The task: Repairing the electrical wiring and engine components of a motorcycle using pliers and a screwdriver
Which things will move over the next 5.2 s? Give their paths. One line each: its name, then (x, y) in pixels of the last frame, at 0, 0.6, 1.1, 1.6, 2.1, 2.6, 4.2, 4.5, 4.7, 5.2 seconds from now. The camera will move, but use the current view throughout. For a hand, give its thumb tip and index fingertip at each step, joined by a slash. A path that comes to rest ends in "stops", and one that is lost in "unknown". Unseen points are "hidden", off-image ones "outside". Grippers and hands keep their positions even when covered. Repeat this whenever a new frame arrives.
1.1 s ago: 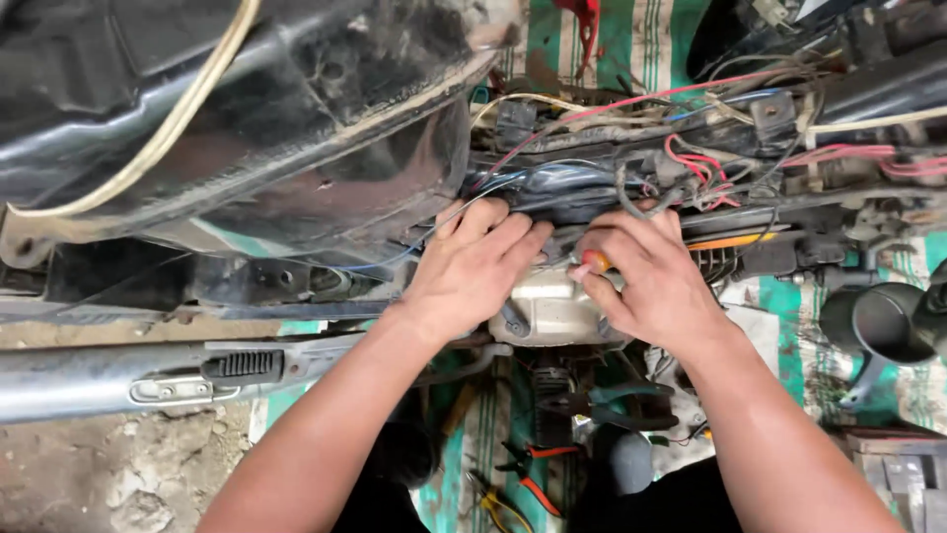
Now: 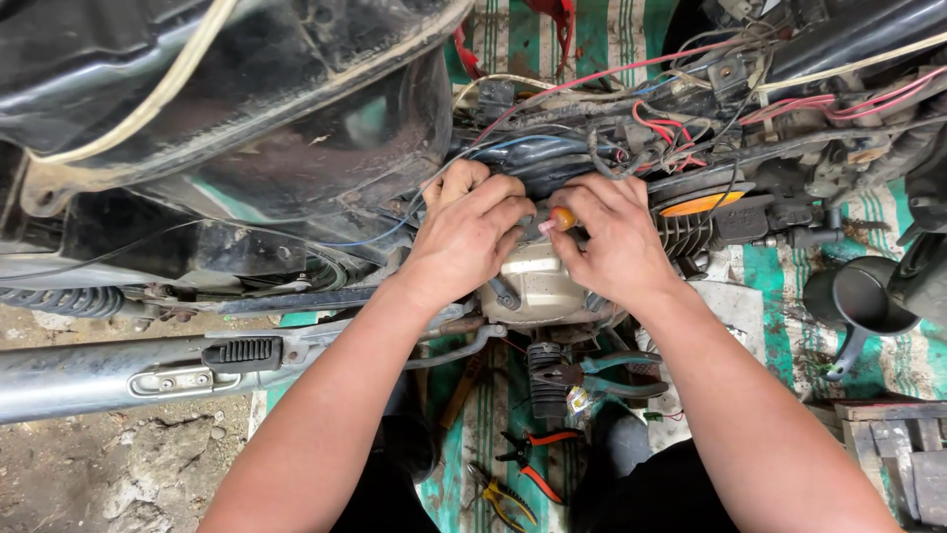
small orange inline fuel filter: (561, 219) (556, 227) (548, 216) (542, 216) (549, 219) (549, 219) (549, 219) (549, 219) (549, 219) hidden
left hand: (524, 230)/(528, 214) (508, 238)/(521, 211) (510, 290)/(500, 270) (511, 297)/(508, 280) (510, 319)/(514, 303) (530, 328)/(531, 311) (551, 530)/(548, 449) (525, 433)/(515, 417) (528, 418)/(521, 418) outside
right hand: (545, 226)/(555, 215) (552, 249)/(548, 208) (550, 244)/(544, 195) (550, 220)/(550, 197) (568, 241)/(554, 197) (581, 282)/(586, 257) (539, 501)/(571, 467) (548, 430)/(537, 424) (529, 421)/(527, 418) outside

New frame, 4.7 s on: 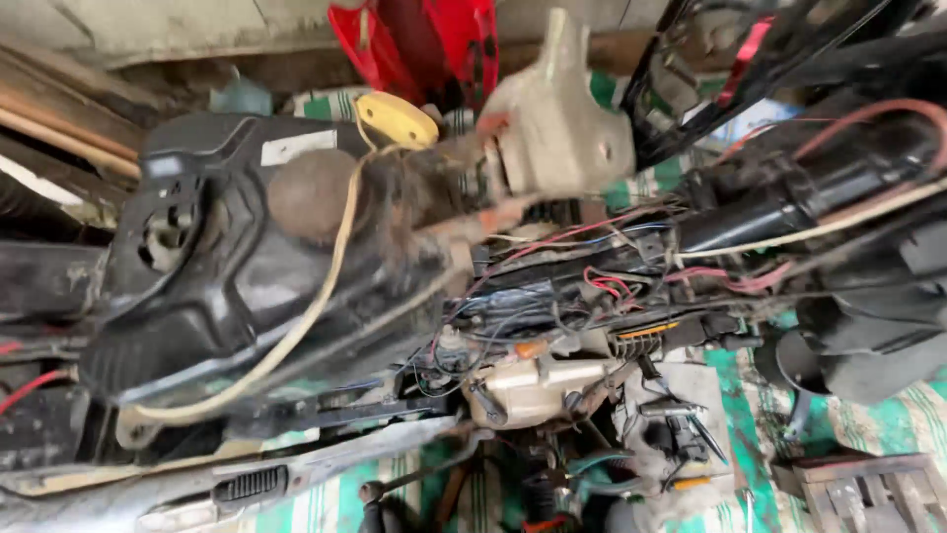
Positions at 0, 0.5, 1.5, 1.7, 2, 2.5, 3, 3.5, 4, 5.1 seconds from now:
left hand: (521, 516)/(514, 514) outside unknown
right hand: (522, 517)/(519, 514) outside outside unknown

